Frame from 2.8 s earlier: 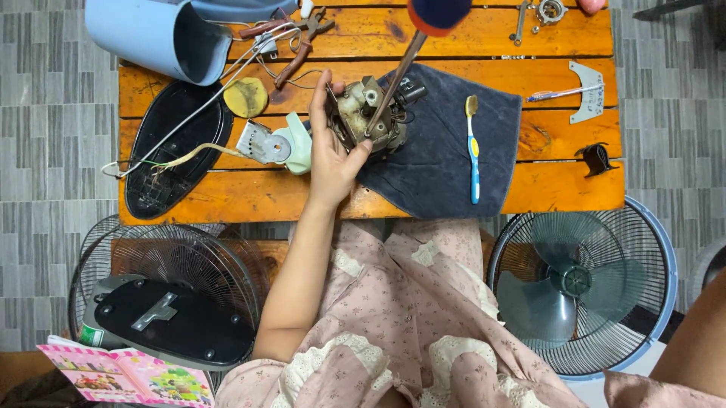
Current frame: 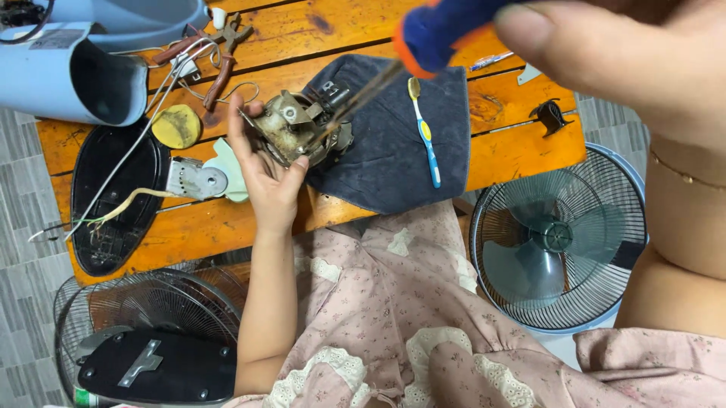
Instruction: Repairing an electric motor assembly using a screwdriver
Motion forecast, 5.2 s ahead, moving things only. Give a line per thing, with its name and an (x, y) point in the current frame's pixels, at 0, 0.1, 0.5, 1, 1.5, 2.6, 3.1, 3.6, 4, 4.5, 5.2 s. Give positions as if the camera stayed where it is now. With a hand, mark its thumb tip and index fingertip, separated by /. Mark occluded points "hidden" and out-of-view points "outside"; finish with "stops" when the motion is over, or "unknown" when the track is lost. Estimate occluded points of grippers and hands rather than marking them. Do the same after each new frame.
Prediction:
metal fan motor assembly: (297, 128) (297, 128) (293, 127) (284, 137) (292, 142) (292, 142) (300, 144) (302, 145) (303, 143) (299, 140) (288, 140)
blue and orange screwdriver: hidden hidden hidden hidden (518, 87) (463, 110) (435, 138) (446, 142) (470, 141) (514, 31) (527, 29)
left hand: (304, 154)/(236, 100) (305, 155)/(237, 100) (296, 155)/(231, 102) (287, 171)/(228, 116) (298, 174)/(236, 123) (303, 176)/(228, 122) (311, 175)/(236, 122) (313, 175)/(240, 122) (315, 174)/(241, 121) (303, 173)/(239, 123) (292, 173)/(222, 124)

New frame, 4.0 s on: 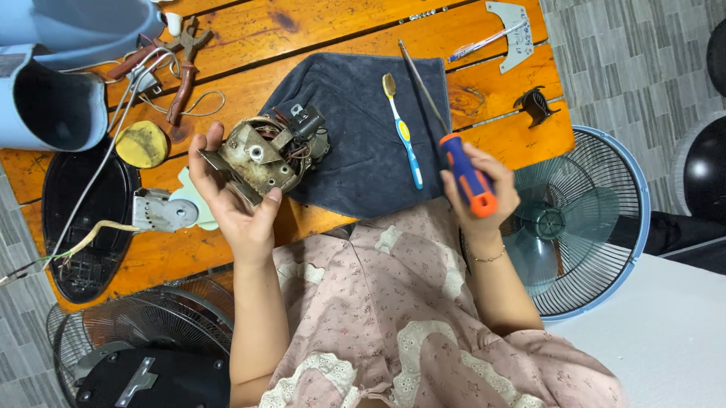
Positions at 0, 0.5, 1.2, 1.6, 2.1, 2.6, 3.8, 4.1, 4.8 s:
metal fan motor assembly: (267, 154) (260, 153) (249, 153) (250, 154) (252, 152) (249, 154) (258, 155) stops
blue and orange screwdriver: (448, 136) (485, 16) (501, 11) (468, 3) (441, 61) (418, 111) (496, 88) (488, 89) (461, 15)
left hand: (284, 186)/(196, 137) (268, 187)/(192, 140) (258, 187)/(175, 142) (260, 189)/(175, 142) (266, 188)/(173, 140) (267, 187)/(171, 141) (275, 187)/(183, 141) (276, 188)/(184, 142) (267, 188)/(189, 143)
right hand: (444, 171)/(471, 165) (493, 22)/(527, 17) outside outside/(543, 16) (467, 20)/(511, 13) (409, 149)/(425, 137) (499, 108)/(537, 105) (494, 109)/(530, 106) (467, 27)/(493, 14)

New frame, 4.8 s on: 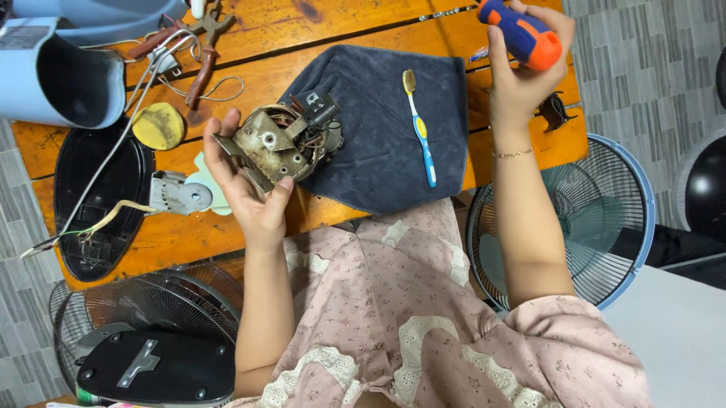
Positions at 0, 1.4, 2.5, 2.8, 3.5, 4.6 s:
blue and orange screwdriver: (491, 12) (565, 33) (547, 166) (545, 172) (545, 175) hidden
left hand: (287, 175)/(213, 125) (287, 179)/(218, 128) (296, 180)/(237, 126) (297, 182)/(238, 128) (293, 183)/(233, 130) (293, 179)/(225, 124)
right hand: (497, 25)/(524, 14) (615, 50)/(620, 48) (631, 179)/(626, 143) (631, 191)/(599, 161) (637, 196)/(603, 164) unknown

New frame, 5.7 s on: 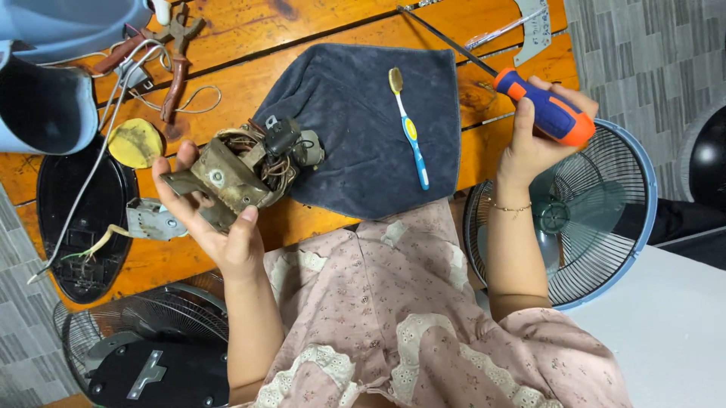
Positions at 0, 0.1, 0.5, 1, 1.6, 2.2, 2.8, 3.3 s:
metal fan motor assembly: (244, 170) (243, 171) (248, 172) (252, 173) (251, 171) (253, 169) (269, 163) (254, 166)
blue and orange screwdriver: (501, 79) (501, 82) (505, 93) (540, 90) (526, 17) (527, 30) (553, 63) (531, 62)
small metal screw: (400, 9) (399, 11) (408, 11) (417, 11) stops
left hand: (249, 208)/(160, 163) (251, 211)/(164, 168) (264, 205)/(161, 165) (258, 210)/(172, 166) (258, 208)/(170, 162) (262, 207)/(174, 163) (277, 204)/(194, 152) (262, 202)/(175, 155)
right hand: (529, 98)/(558, 94) (529, 101)/(557, 97) (538, 107)/(565, 106) (571, 109)/(598, 112) (537, 31)/(570, 28) (547, 46)/(578, 41) (586, 81)/(620, 79) (555, 80)/(589, 74)

